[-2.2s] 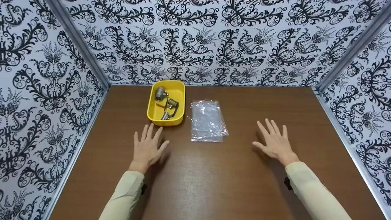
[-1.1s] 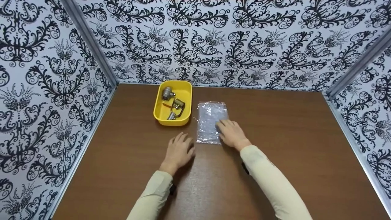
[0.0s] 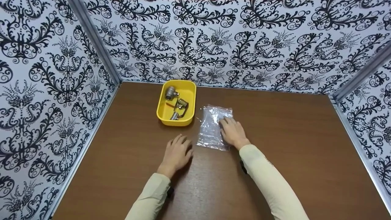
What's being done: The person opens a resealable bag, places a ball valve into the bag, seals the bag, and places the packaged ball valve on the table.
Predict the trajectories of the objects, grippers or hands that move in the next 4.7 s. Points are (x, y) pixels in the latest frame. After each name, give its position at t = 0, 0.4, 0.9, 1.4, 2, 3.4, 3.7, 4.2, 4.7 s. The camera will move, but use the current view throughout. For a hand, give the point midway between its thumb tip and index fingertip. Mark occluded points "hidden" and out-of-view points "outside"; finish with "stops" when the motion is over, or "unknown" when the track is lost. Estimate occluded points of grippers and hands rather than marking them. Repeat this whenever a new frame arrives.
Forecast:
clear resealable bag: (213, 127) (213, 130) (213, 131) (218, 129) (222, 124) (215, 131) stops
stack of spare clear bags: (216, 128) (217, 131) (214, 135) (214, 135) (216, 137) (221, 134) stops
left hand: (193, 147) (193, 147) (195, 146) (198, 145) (219, 141) (229, 141) stops
right hand: (221, 126) (225, 124) (230, 123) (235, 127) (241, 134) (228, 143) stops

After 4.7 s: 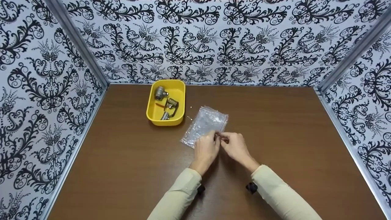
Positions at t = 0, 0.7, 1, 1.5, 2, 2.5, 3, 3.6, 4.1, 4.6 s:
clear resealable bag: (205, 127) (204, 128) (205, 130) (198, 138) (193, 142) (193, 141) (188, 140) (179, 140) (177, 139) (175, 139)
yellow plastic bin: (166, 102) (166, 102) (166, 102) (166, 102) (166, 102) (166, 102) (166, 102) (166, 102) (168, 104) (184, 104)
stack of spare clear bags: (205, 126) (205, 126) (205, 126) (205, 126) (205, 126) (205, 126) (205, 126) (205, 126) (205, 126) (208, 135)
left hand: (218, 137) (221, 140) (221, 142) (216, 136) (203, 142) (201, 142) (195, 143) (179, 142) (176, 141) (177, 138)
right hand: (220, 139) (223, 136) (228, 129) (216, 132) (208, 142) (210, 141) (207, 141) (189, 121) (183, 121) (201, 120)

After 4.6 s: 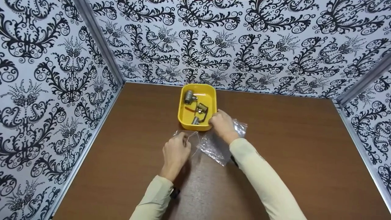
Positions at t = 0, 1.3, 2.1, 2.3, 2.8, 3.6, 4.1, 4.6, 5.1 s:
clear resealable bag: (186, 142) (191, 141) (190, 142) (191, 143) (192, 145) (199, 148) stops
ball valve with blue handle: (198, 120) (206, 114) (207, 108) (211, 113) (232, 129) (248, 163) (241, 167) (238, 165) (240, 163)
yellow plastic bin: (197, 107) (213, 107) stops
stack of spare clear bags: (222, 141) (236, 146) stops
left hand: (188, 141) (199, 139) (202, 138) (206, 139) (213, 138) (217, 138) (215, 138) (217, 140) (218, 142)
right hand: (213, 125) (211, 123) (211, 117) (215, 119) (226, 126) (224, 144) (222, 147) stops

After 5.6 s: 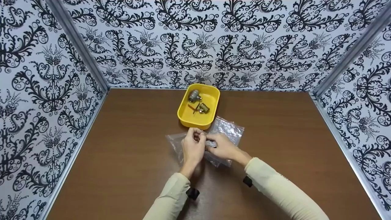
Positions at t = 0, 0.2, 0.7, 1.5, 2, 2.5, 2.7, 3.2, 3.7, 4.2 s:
clear resealable bag: (185, 146) (185, 146) (197, 148) (200, 148) (210, 153) (221, 158) (219, 158) (220, 155) (213, 155) (214, 154)
ball valve with blue handle: (211, 144) (210, 145) hidden hidden (210, 163) (214, 164) (216, 165) (221, 163) (216, 161) (216, 162)
left hand: (203, 136) (203, 135) (200, 134) (198, 132) (201, 138) (205, 146) (208, 148) (212, 147) stops
right hand: (204, 145) (202, 146) (206, 146) (206, 145) (214, 148) (229, 146) (232, 146) (225, 142) (215, 148) (216, 148)

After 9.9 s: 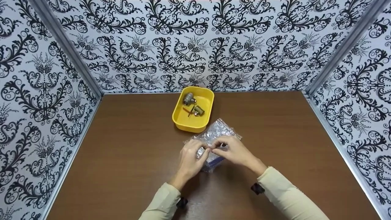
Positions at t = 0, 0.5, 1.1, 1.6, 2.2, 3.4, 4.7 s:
ball valve with blue handle: (212, 164) (212, 164) (212, 164) (213, 162) (211, 161) (216, 157) (217, 157)
left hand: (210, 150) (212, 150) (211, 150) (210, 149) (207, 148) (196, 146) (217, 149)
right hand: (213, 152) (214, 152) (215, 151) (221, 150) (225, 149) (225, 144) (220, 149)

